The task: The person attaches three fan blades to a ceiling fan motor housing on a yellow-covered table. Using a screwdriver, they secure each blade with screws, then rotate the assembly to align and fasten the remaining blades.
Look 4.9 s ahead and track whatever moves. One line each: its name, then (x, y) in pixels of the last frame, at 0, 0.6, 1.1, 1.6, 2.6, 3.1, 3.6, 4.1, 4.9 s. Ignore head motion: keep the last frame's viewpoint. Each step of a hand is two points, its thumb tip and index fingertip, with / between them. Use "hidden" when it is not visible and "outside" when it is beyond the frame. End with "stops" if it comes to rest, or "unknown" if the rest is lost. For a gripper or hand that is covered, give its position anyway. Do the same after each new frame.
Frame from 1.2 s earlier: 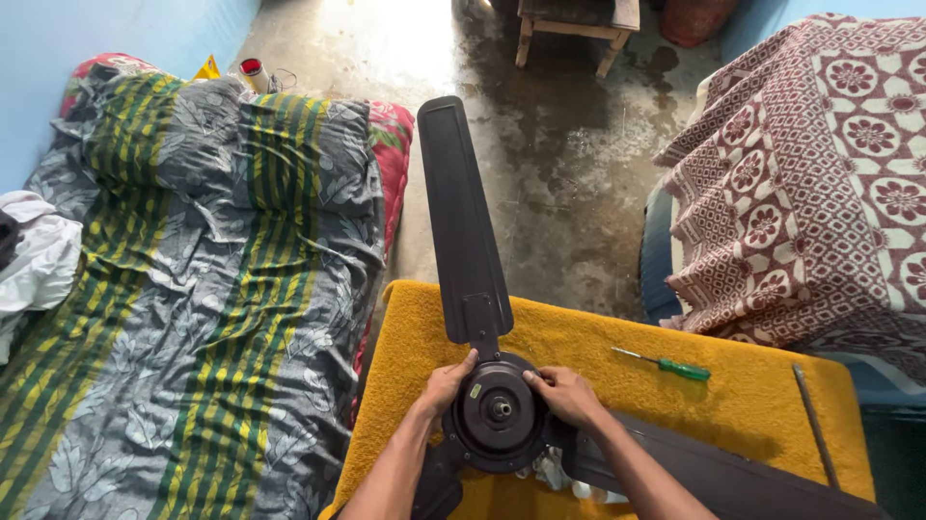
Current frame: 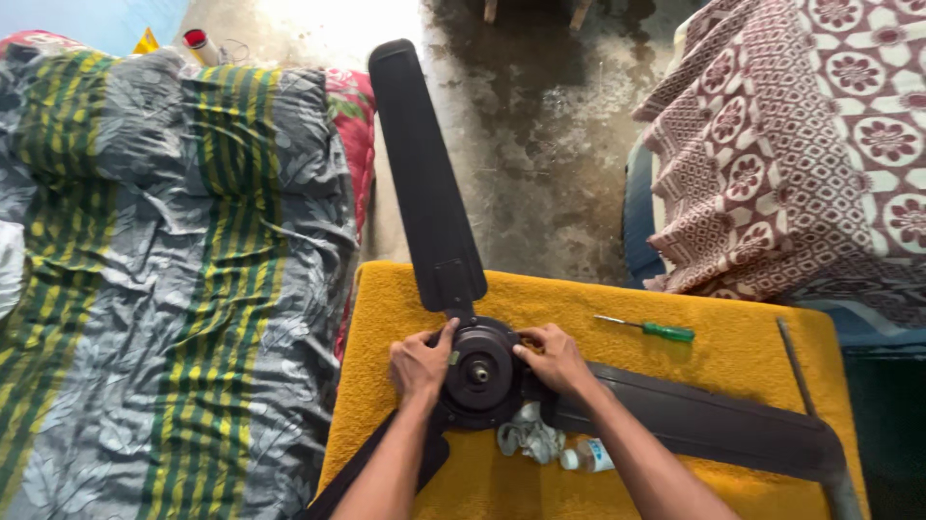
left hand: (457, 323)/(436, 335) (496, 429)/(488, 424) (534, 475)/(547, 446) (521, 453)/(512, 463) (440, 379)/(433, 390) (439, 383)/(431, 383) (440, 382)/(432, 385) (443, 381)/(435, 384) (433, 372)/(433, 388)
right hand: (518, 347)/(523, 331) (602, 482)/(586, 458) (610, 498)/(595, 450) (591, 454)/(598, 462) (542, 381)/(549, 402) (537, 383)/(551, 407) (538, 379)/(552, 397) (538, 374)/(555, 400) (540, 371)/(556, 402)

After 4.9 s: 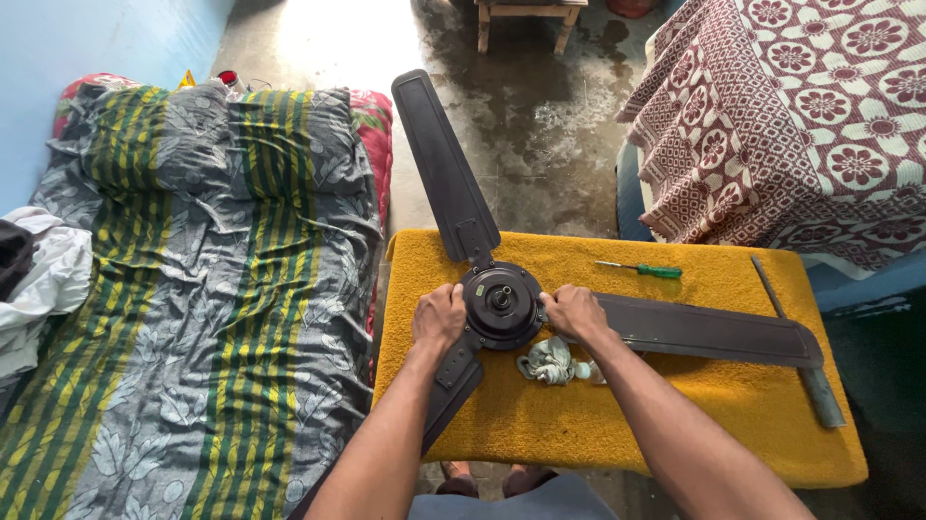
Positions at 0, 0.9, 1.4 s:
left hand: (458, 286)/(459, 304) (460, 286)/(460, 303) (462, 304)/(445, 335)
right hand: (543, 294)/(559, 318) (551, 293)/(564, 318) (606, 330)/(624, 352)

